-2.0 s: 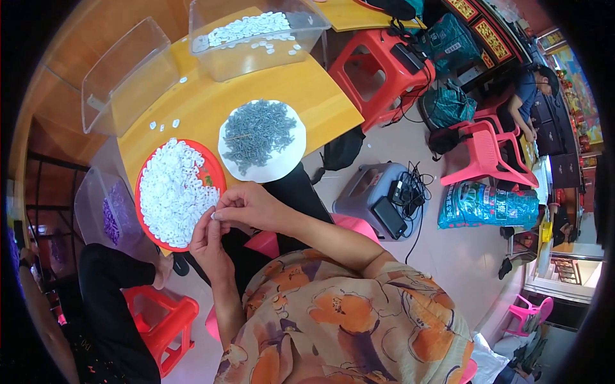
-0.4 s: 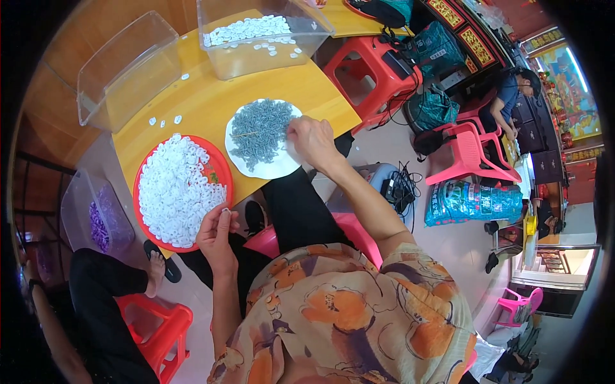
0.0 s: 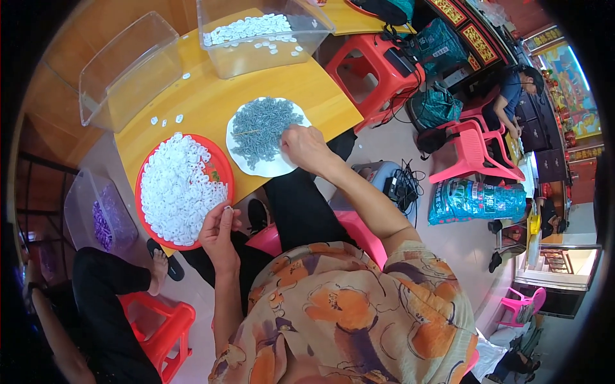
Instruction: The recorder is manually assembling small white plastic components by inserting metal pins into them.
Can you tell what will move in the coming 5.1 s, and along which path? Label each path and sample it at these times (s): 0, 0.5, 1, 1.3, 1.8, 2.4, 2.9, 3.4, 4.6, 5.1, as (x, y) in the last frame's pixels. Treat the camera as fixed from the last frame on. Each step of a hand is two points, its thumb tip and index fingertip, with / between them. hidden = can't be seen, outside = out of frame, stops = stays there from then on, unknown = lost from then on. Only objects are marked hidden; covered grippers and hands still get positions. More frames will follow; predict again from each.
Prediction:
small metal pin: hidden hidden hidden (275, 160) (231, 205) stops
right hand: (289, 142)/(292, 142) (301, 138)/(302, 137) (289, 147)/(292, 144) (279, 160)/(284, 158) (243, 203)/(236, 191) (243, 203)/(237, 192) (242, 202)/(236, 190) (243, 202)/(236, 189) (245, 208)/(246, 204) (241, 206)/(243, 206)

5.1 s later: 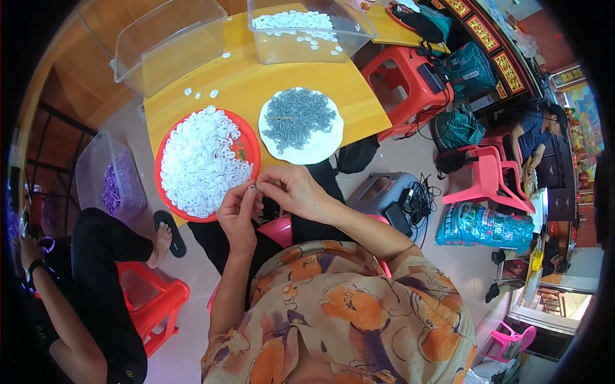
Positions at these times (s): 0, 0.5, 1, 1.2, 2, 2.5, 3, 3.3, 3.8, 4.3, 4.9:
small white plastic base: (253, 187) (242, 186) (224, 181) (218, 181) (223, 183) (219, 184) (225, 187) stops
left hand: (253, 190)/(255, 182) (243, 188)/(244, 181) (225, 185)/(227, 176) (217, 184)/(220, 175) (223, 185)/(225, 175) (219, 186)/(222, 177) (224, 187)/(227, 180) (221, 188)/(224, 181) (220, 185)/(222, 177) (223, 187)/(222, 179) (227, 187)/(226, 179)
right hand: (264, 185)/(265, 187) (253, 184)/(256, 187) (246, 153)/(243, 148) (235, 154)/(236, 150) (244, 173)/(241, 176) (246, 175)/(246, 171) (244, 173)/(237, 168) (239, 182)/(231, 171) (240, 172)/(235, 166) stops

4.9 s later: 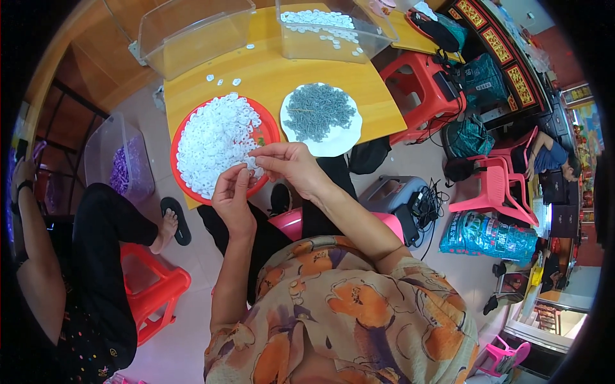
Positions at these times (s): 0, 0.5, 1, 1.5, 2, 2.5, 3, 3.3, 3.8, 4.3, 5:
small white plastic base: (245, 168) (246, 168) (248, 168) (250, 170) (254, 175) (255, 180) (260, 179) (265, 184) (276, 185) (281, 188) (278, 182)
white oval plastic cap: (251, 161) (250, 163) (250, 165) (252, 165) (256, 172) (256, 178) (261, 177) (266, 182) (277, 184) (282, 186) (279, 182)
left hand: (245, 171)/(245, 164) (246, 171)/(245, 165) (246, 172)/(245, 165) (251, 172)/(246, 163) (262, 177)/(259, 159) (263, 187)/(264, 168) (264, 184)/(265, 165) (268, 190)/(272, 170) (277, 188)/(282, 172) (279, 187)/(287, 175) (272, 184)/(280, 169)
right hand: (261, 162)/(255, 156) (261, 166)/(255, 159) (260, 168)/(255, 160) (265, 165)/(258, 158) (267, 168)/(268, 155) (268, 176)/(273, 161) (277, 192)/(276, 178) (277, 194)/(285, 183) (284, 190)/(294, 184) (287, 193)/(297, 188) (285, 191)/(291, 182)

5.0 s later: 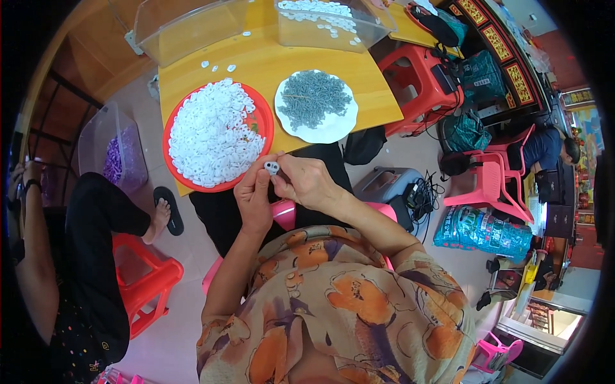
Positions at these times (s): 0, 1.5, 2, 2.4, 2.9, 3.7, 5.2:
white oval plastic cap: (272, 167) (282, 143) (278, 152) (276, 153) (277, 153) (277, 155) (275, 166)
left hand: (265, 169)/(274, 155) (275, 167)/(276, 164) (272, 167)/(273, 165) (273, 167)/(274, 164) (274, 169)/(274, 166) stops
right hand: (278, 177)/(284, 168) (291, 149)/(290, 151) (289, 151)/(286, 157) (287, 153)/(284, 159) (289, 151)/(290, 159) (289, 152)/(288, 161) (285, 166)/(286, 172)

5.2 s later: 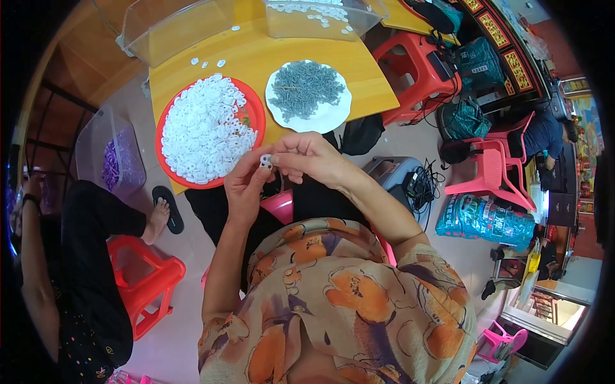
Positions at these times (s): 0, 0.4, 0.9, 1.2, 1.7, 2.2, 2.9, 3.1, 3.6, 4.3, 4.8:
small white plastic base: (265, 164) (262, 167) (259, 164) (258, 173) (255, 168) (253, 172) (257, 179) (253, 174) (252, 163) hidden hidden
white oval plastic cap: (266, 159) (263, 164) (259, 162) (259, 171) (255, 166) (254, 170) (258, 178) (255, 174) (253, 162) hidden hidden
left hand: (269, 164)/(269, 149) (263, 168)/(265, 152) (254, 167)/(258, 150) (255, 174)/(261, 156) (244, 172)/(256, 154) (247, 174)/(257, 156) (250, 181)/(262, 165) (247, 174)/(259, 161) (252, 165)/(257, 151) (267, 164)/(271, 156) unknown
right hand: (277, 159)/(278, 166) (273, 161)/(278, 170) (270, 173)/(276, 160) (272, 176)/(279, 169) (265, 177)/(274, 166) (269, 181)/(272, 170) (268, 184)/(277, 177) (262, 182)/(273, 174) (266, 161)/(263, 165) (292, 15)/(294, 16) (243, 133)/(250, 123)

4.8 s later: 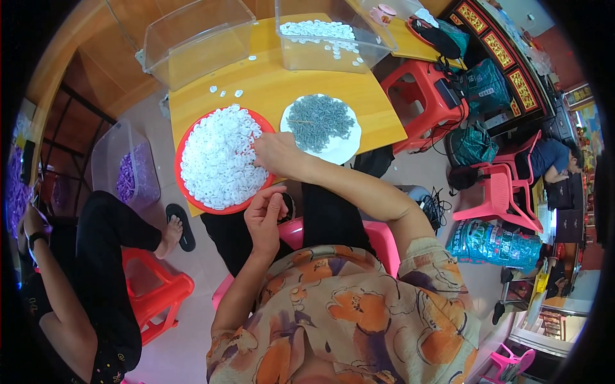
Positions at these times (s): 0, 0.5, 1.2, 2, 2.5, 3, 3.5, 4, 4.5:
small white plastic base: hidden (262, 178) (276, 191) (284, 195) (287, 194) (282, 195) (283, 196) (285, 196) (278, 193)
small metal pin: hidden hidden hidden hidden (305, 174) (286, 193) (285, 194) (286, 194) (282, 189)
right hand: (259, 162)/(266, 153) (270, 167)/(272, 163) (327, 159)/(330, 155) (334, 142)/(337, 141) (312, 175)/(314, 175) (293, 195)/(294, 197) (293, 194)/(294, 196) (294, 193)/(297, 188) (290, 196)/(294, 192)

